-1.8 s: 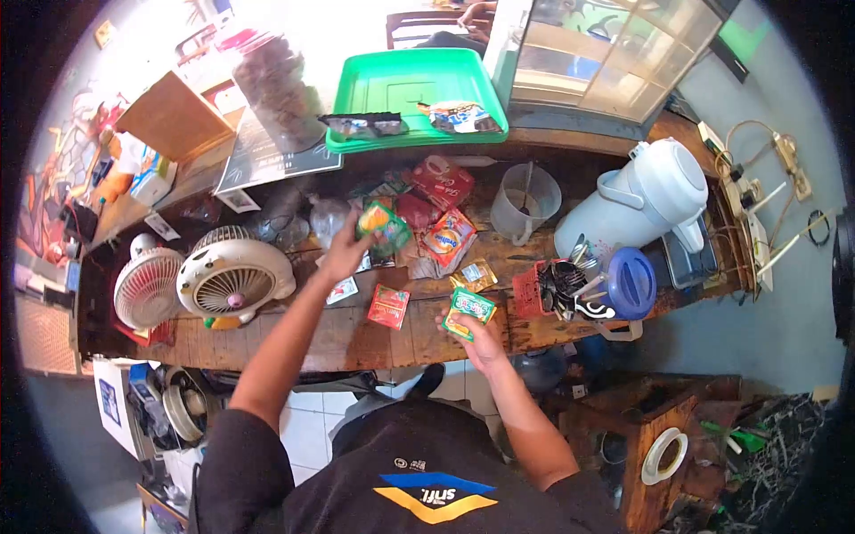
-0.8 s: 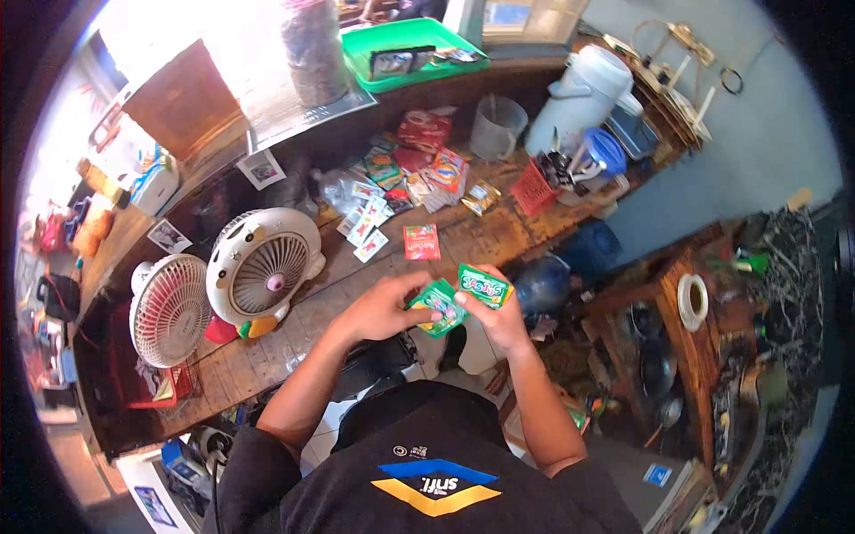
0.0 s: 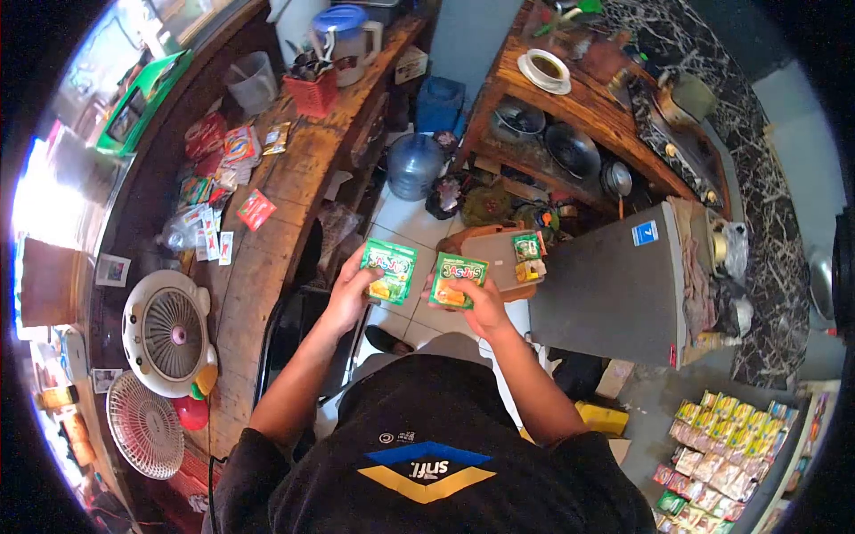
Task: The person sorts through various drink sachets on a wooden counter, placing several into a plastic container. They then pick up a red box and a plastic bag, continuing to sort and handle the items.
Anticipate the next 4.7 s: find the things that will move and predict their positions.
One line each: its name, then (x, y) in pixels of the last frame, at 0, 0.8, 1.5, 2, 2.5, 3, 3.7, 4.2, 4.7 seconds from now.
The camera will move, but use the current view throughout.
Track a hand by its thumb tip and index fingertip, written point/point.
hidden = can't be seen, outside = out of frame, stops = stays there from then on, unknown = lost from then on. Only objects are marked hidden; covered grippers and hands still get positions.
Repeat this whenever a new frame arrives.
green and orange drink sachet: (458, 282) (554, 333) (484, 263) (476, 249) (474, 248) hidden hidden hidden hidden
green and orange drink sachet: (387, 271) (505, 313) (472, 260) (471, 259) (478, 254) (481, 250) (476, 248) stops
left hand: (380, 271)/(386, 244) (498, 312)/(501, 303) (468, 263)/(465, 258) (468, 261)/(463, 257) (479, 253)/(473, 249) (481, 259)/(475, 244) (476, 269)/(479, 252) (476, 261)/(468, 242) (476, 258)/(461, 241)
right hand: (451, 279)/(440, 269) (559, 332)/(557, 322) (485, 264)/(490, 259) (483, 250)/(486, 243) (483, 258)/(482, 253) (484, 262)/(487, 254) (479, 255)/(483, 248) stops

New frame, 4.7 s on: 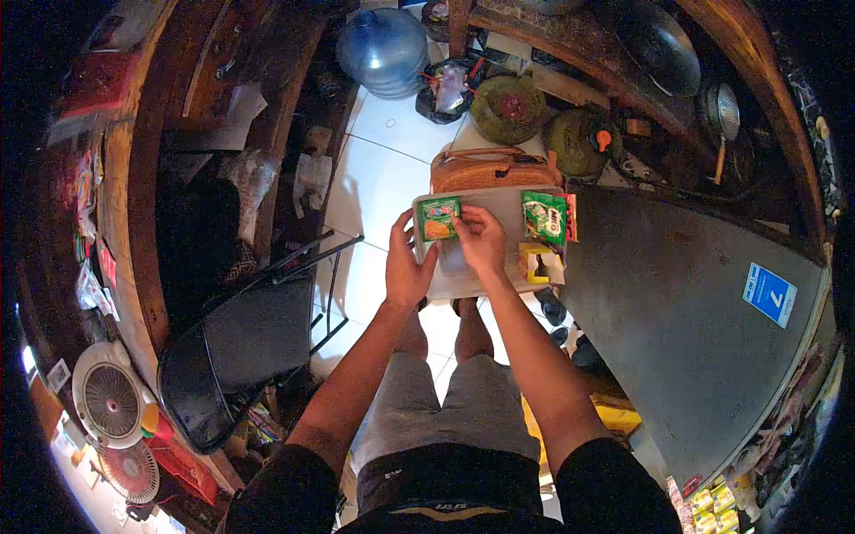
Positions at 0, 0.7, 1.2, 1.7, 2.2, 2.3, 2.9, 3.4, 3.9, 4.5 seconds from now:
left hand: (438, 245)/(410, 211) (432, 252)/(407, 217) (407, 320)/(381, 286) (347, 458)/(318, 430) (228, 498)/(214, 479) (217, 491)/(204, 475) (188, 468)/(180, 455) (114, 339)/(110, 333) (115, 324)/(115, 321) (93, 327)/(96, 325)
right hand: (452, 217)/(461, 209) (466, 232)/(471, 225) (480, 283)/(483, 273) (498, 401)/(492, 374) (223, 478)/(218, 453) (208, 472)/(204, 450) (167, 445)/(165, 428) (117, 348)/(121, 336) (106, 311)/(114, 298) (103, 298)/(114, 294)

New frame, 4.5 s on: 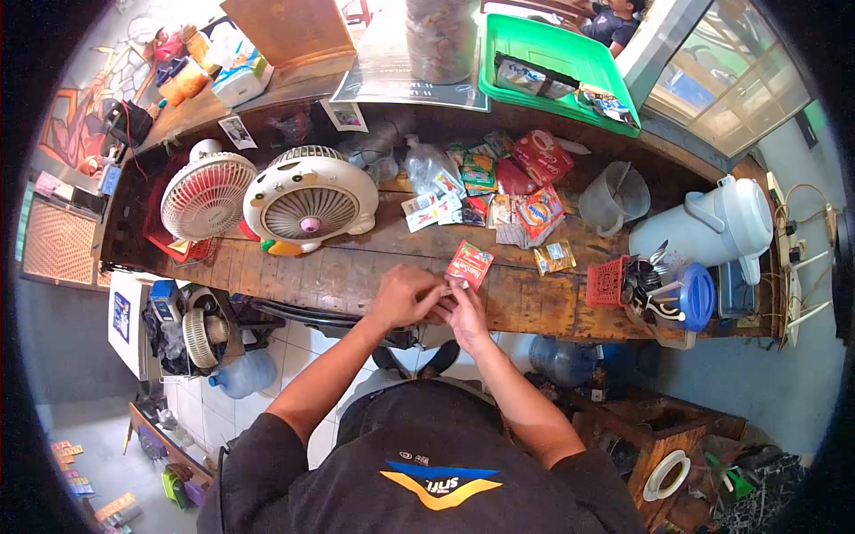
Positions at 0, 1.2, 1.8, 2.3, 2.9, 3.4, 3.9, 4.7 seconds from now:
small white sachet with red mark: (441, 294) (485, 321) (496, 323) (480, 302) (473, 311) (420, 356) (419, 453) (464, 519)
small white sachets with red marks: (426, 216) (429, 202) (410, 242) (406, 274) (410, 286) (359, 313) (393, 385) (454, 479)
left hand: (441, 291)/(438, 286) (443, 208)/(414, 194) (407, 252)/(402, 236) (402, 272)/(413, 263) (407, 278)/(419, 277) (349, 304)/(364, 308) (390, 388)/(404, 393) (453, 484)/(462, 482)
right hand: (454, 282)/(447, 276) (493, 297)/(484, 297) (501, 300)/(495, 298) (478, 290)/(474, 280) (479, 304)/(474, 293) (422, 355)/(424, 337) (424, 462)/(428, 449) (466, 525)/(475, 520)

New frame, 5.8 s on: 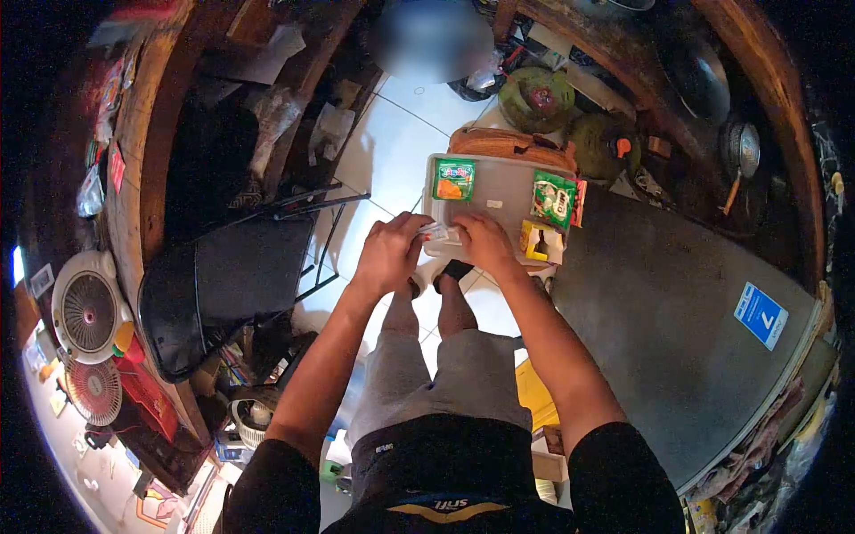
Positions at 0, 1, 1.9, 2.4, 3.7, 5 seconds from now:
small white sachet with red mark: (450, 235) (463, 236) (441, 291) hidden hidden hidden
small white sachets with red marks: (433, 234) (452, 234) hidden hidden hidden hidden
small white sachet with colorful print: (98, 188) (98, 188) (98, 188) (98, 188) (98, 188) (130, 132)
left hand: (419, 239)/(425, 222) (444, 237)/(457, 224) (390, 373)/(399, 352) (247, 404)/(245, 366) (99, 291)/(92, 273) (92, 192)/(86, 188)
right hand: (462, 229)/(459, 218) (473, 231)/(471, 220) (478, 308)/(473, 289) (284, 375)/(281, 351) (98, 290)/(106, 275) (86, 139)/(90, 149)

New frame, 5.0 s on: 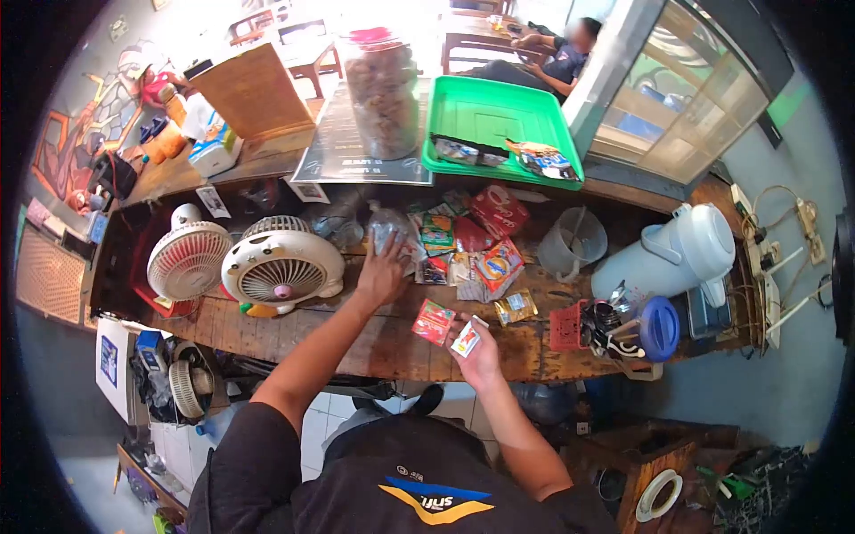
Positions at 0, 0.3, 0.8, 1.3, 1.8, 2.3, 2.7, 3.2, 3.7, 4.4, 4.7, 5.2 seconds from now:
small white sachet with colorful print: (466, 339) (470, 346) (453, 337) (460, 340) (477, 354) (466, 350) (469, 357) (469, 380) (405, 414) (420, 513) outside outside
small white and blue sachet: hidden hidden (412, 256) (412, 256) (412, 256) (399, 268) (401, 275) (388, 291) (349, 382) (393, 483) outside outside
left hand: (407, 275)/(408, 252) (405, 283)/(407, 257) (407, 298)/(406, 269) (440, 296)/(437, 285) (414, 271)/(410, 261) (402, 275)/(399, 263) (402, 284)/(401, 265) (387, 298)/(389, 282) (354, 374)/(383, 359) (392, 466)/(422, 469) (434, 520)/(457, 516) (453, 525)/(462, 522)
right hand: (475, 320)/(462, 315) (477, 327)/(464, 323) (452, 318)/(443, 315) (460, 316)/(461, 313) (477, 335)/(472, 333) (464, 331)/(458, 328) (469, 337)/(462, 335) (475, 362)/(468, 356) (418, 400)/(411, 392) (431, 512)/(429, 498) outside outside

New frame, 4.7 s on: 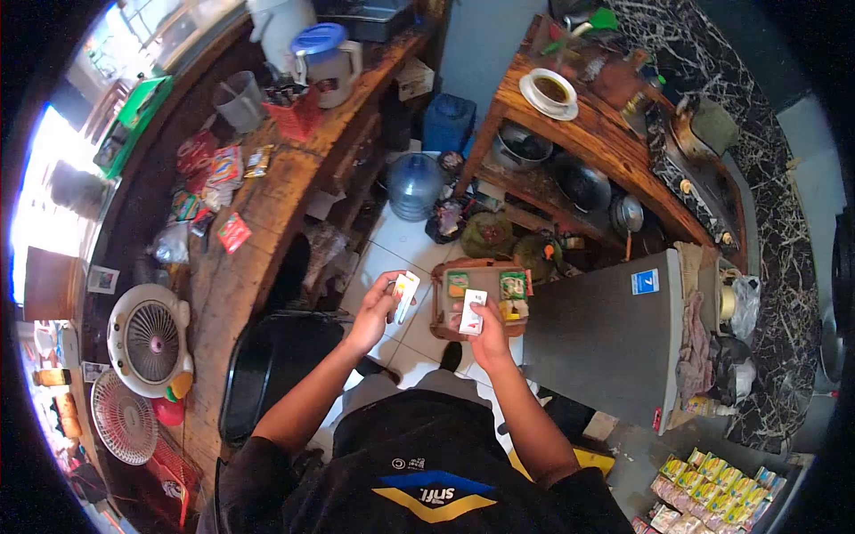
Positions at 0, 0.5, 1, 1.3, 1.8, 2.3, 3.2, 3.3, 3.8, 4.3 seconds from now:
small white sachet with colorful print: (473, 312) (526, 306) (486, 301) (477, 309) (468, 316) (466, 312) (470, 311) (471, 308) (469, 308) (460, 310)
small white and blue sachet: (403, 295) (480, 294) (469, 313) (468, 316) (462, 308) hidden hidden hidden hidden hidden
left hand: (396, 300)/(407, 275) (468, 303)/(469, 291) (460, 319)/(461, 316) (457, 321)/(460, 315) (448, 303)/(456, 294) (449, 307)/(456, 300) (454, 314)/(460, 304) (452, 318)/(462, 304) (417, 354)/(427, 338) (429, 343)/(438, 329)
right hand: (475, 304)/(468, 295) (528, 306)/(524, 296) (484, 305)/(485, 298) (481, 315)/(479, 306) (473, 323)/(470, 317) (467, 321)/(467, 310) (473, 320)/(476, 308) (476, 319)/(478, 306) (488, 312)/(489, 301) (462, 302)/(470, 291)

